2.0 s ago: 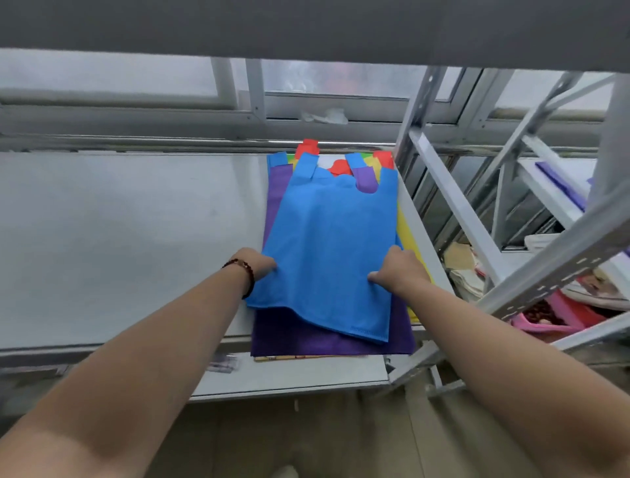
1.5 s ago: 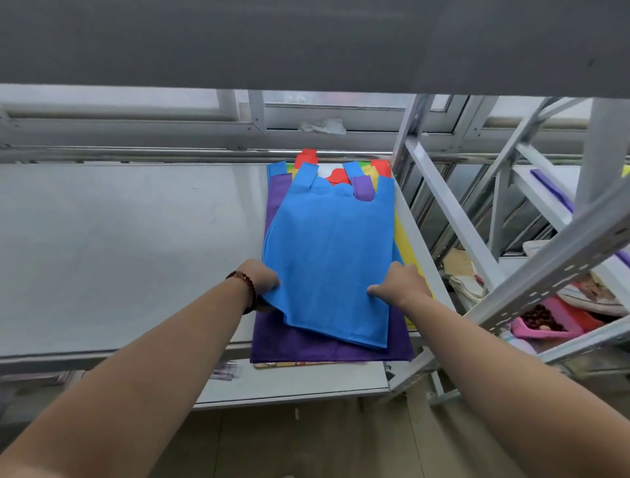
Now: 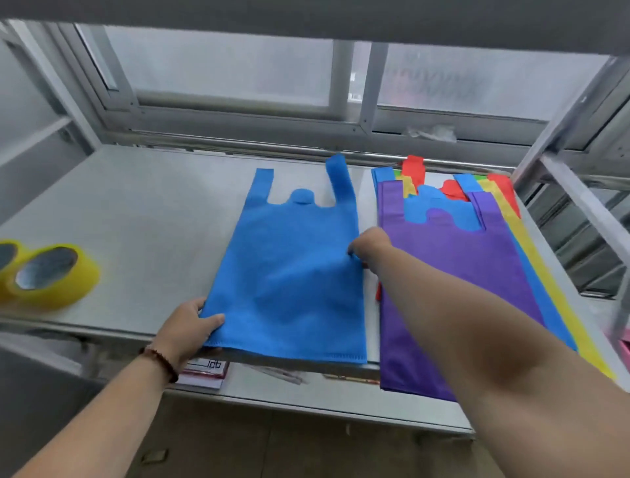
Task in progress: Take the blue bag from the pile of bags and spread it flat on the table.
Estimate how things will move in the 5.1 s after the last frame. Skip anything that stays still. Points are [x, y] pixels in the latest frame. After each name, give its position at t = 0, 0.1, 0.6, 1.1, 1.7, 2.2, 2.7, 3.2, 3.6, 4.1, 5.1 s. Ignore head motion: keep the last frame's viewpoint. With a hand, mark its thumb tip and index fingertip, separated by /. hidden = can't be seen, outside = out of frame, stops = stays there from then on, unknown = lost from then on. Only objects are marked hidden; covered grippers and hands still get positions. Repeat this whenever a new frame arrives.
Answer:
purple bag: [453, 271] [453, 271] [454, 306] [466, 310] [457, 308] [535, 400] outside hidden outside outside outside
left hand: [224, 318]/[225, 309] [223, 318]/[216, 308] [396, 315]/[389, 300] [422, 339]/[418, 340] [421, 345]/[421, 343] [457, 426]/[456, 422] outside outside outside outside outside
right hand: [348, 252]/[352, 248] [359, 251]/[360, 246] [497, 286]/[492, 281] [527, 300]/[538, 303] [498, 272]/[499, 276] outside unknown

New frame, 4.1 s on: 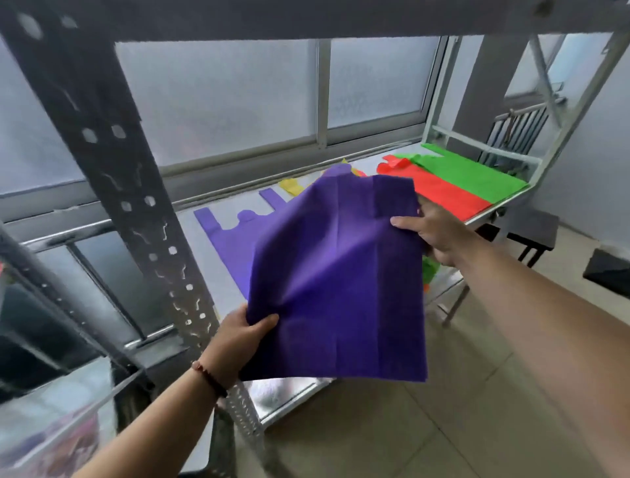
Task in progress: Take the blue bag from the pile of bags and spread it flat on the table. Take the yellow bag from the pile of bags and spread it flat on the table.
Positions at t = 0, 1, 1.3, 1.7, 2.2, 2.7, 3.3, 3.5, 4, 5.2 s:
purple bag: [340, 276] [280, 259] [271, 256] stops
left hand: [283, 318]/[280, 314] [245, 290]/[238, 290] [249, 286]/[232, 291] [270, 287]/[252, 286] outside unknown
right hand: [389, 221]/[385, 200] [309, 226]/[304, 227] [299, 214]/[298, 203] [299, 243]/[283, 225] outside/[125, 458] outside outside outside outside outside

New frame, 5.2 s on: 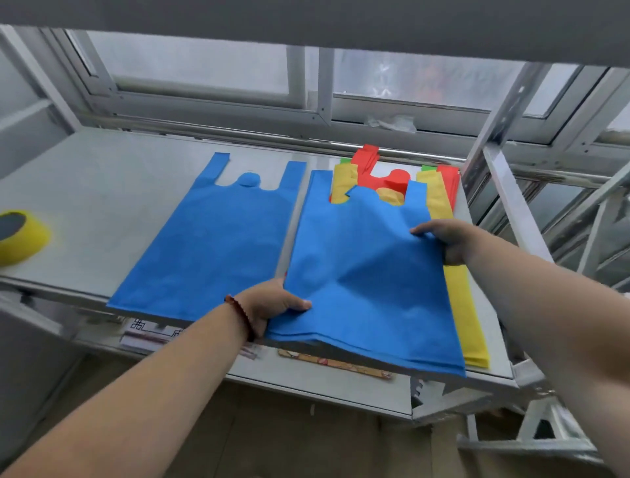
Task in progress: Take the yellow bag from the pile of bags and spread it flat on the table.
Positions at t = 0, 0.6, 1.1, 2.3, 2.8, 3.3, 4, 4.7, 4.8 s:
bunch of blue bags: [369, 276] [219, 190] [215, 250] [220, 249] stops
yellow bag: [463, 306] [463, 306] [463, 306] [392, 273] [373, 248] [360, 301] outside outside outside
left hand: [312, 307]/[321, 295] [150, 229]/[157, 216] [140, 274]/[143, 274] [361, 292]/[349, 291] [321, 279]/[336, 290] [294, 332]/[305, 324] outside outside outside
right hand: [410, 235]/[403, 238] [279, 158]/[270, 150] [277, 224]/[277, 217] [465, 278]/[458, 286] [437, 249]/[441, 264] [418, 260]/[414, 250] unknown

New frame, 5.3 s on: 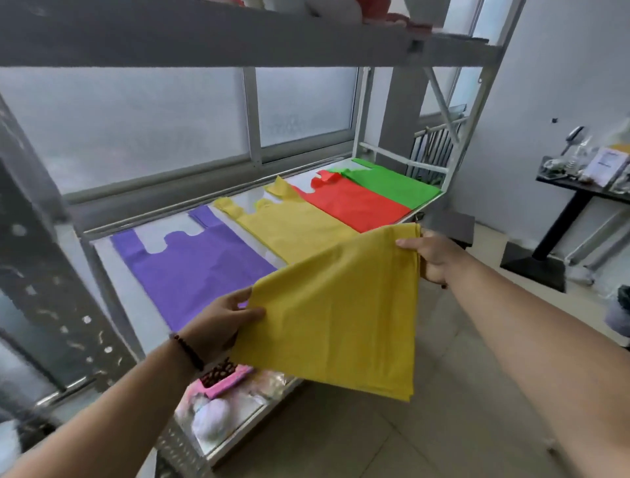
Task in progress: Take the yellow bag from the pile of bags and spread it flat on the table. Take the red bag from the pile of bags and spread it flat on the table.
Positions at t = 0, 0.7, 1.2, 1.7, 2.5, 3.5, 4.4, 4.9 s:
yellow bag: [340, 310] [294, 187] [290, 241] [271, 230] stops
left hand: [265, 313]/[273, 289] [289, 189]/[277, 171] [290, 257]/[282, 257] [284, 235]/[263, 234] outside unknown
right hand: [395, 243]/[392, 236] [331, 139]/[322, 135] [323, 213]/[319, 210] [321, 198]/[312, 190] [147, 344]/[87, 348] outside outside outside

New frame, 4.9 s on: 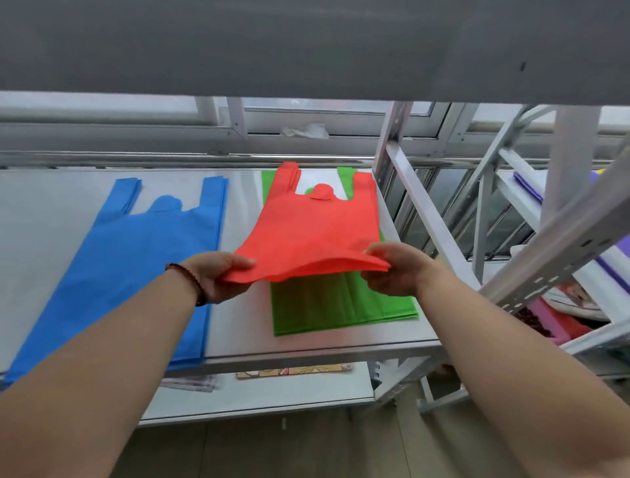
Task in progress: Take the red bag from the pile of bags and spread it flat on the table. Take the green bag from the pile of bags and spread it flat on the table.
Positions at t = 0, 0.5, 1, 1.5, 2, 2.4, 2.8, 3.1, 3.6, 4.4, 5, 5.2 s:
red bag: [317, 232] [309, 318] [370, 317] outside outside outside outside outside outside outside outside outside
left hand: [258, 262]/[259, 269] [257, 345]/[262, 341] [294, 389]/[297, 381] outside outside outside outside outside outside outside outside outside
right hand: [363, 264]/[370, 257] [353, 273]/[349, 270] [460, 284]/[462, 268] outside outside outside outside outside outside outside outside outside

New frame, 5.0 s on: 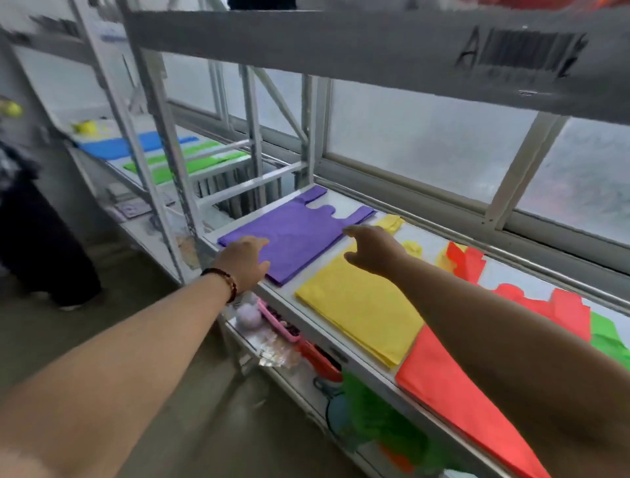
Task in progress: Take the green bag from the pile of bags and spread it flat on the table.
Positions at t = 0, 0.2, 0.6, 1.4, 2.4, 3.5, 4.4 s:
green bag: [187, 161] [187, 161] [187, 161] [187, 161] [190, 180] [155, 161] [96, 253]
left hand: [269, 262]/[265, 237] [152, 247]/[154, 226] outside [58, 160]/[64, 156] [150, 162]/[156, 170] [110, 161]/[116, 163] [93, 228]/[90, 225]
right hand: [348, 252]/[344, 225] [226, 232]/[222, 208] [57, 225]/[57, 204] [89, 157]/[95, 150] [178, 166]/[183, 169] [119, 123]/[129, 116] [30, 223]/[38, 217]

